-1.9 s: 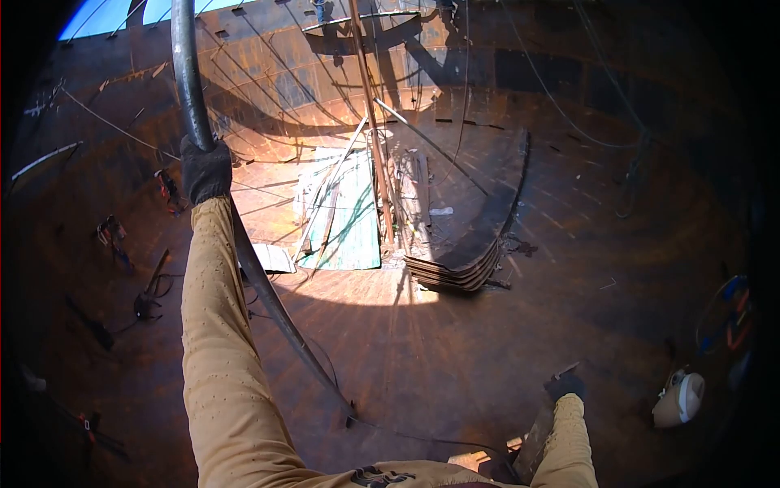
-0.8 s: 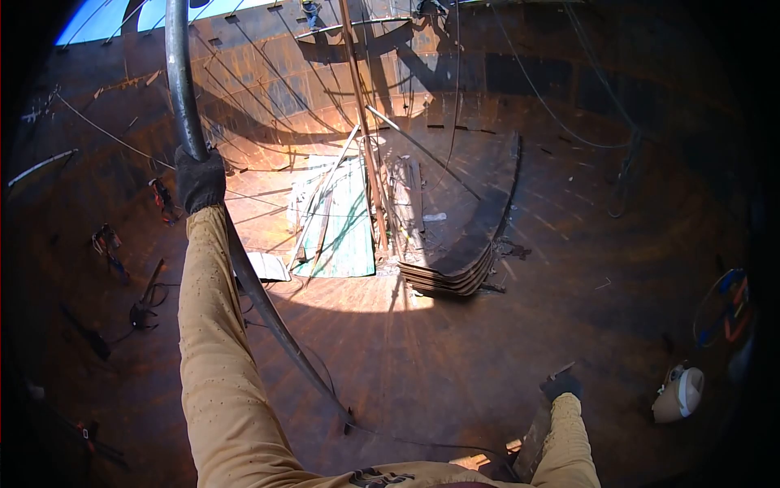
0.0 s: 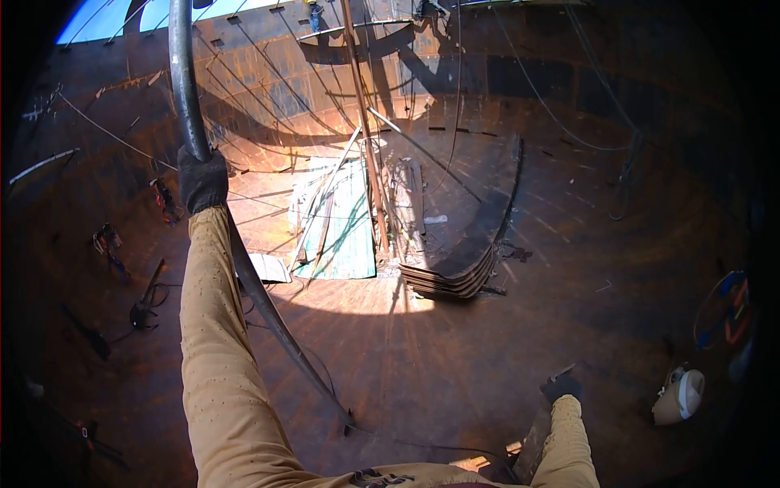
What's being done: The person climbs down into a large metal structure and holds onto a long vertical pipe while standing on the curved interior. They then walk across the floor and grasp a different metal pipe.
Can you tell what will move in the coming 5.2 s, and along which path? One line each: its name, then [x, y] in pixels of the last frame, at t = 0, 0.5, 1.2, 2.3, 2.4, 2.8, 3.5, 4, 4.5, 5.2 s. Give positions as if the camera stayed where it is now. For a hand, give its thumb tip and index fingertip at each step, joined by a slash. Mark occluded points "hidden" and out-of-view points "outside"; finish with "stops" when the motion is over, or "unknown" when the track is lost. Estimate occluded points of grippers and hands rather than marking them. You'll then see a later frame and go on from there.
left hand: [213, 150]/[198, 147] [214, 150]/[200, 148] [214, 149]/[199, 148] [215, 150]/[199, 149] [215, 150]/[199, 150] [213, 154]/[199, 135] [203, 76]/[177, 55] [205, 68]/[188, 75] stops
right hand: [544, 387]/[554, 385] [545, 386]/[555, 383] [542, 387]/[555, 384] [543, 386]/[555, 382] [543, 386]/[555, 382] [543, 386]/[556, 380] [541, 385]/[556, 376] [540, 383]/[579, 366] [543, 384]/[580, 365] [544, 383]/[561, 383]

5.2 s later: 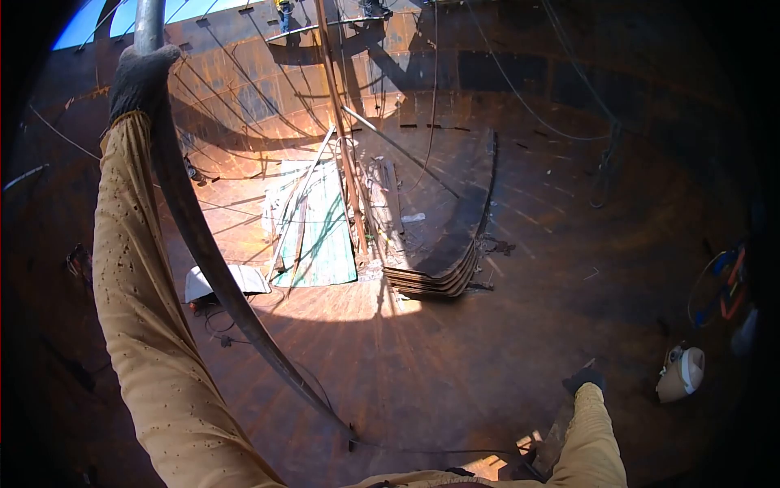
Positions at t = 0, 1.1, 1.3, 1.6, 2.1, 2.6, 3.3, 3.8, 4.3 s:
right hand: [564, 381]/[579, 378] [561, 383]/[593, 363] [561, 384]/[589, 366] [562, 381]/[581, 373] [562, 379]/[580, 373] [561, 383]/[585, 371] [565, 383]/[581, 376] [565, 381]/[582, 373] [561, 385]/[594, 362]

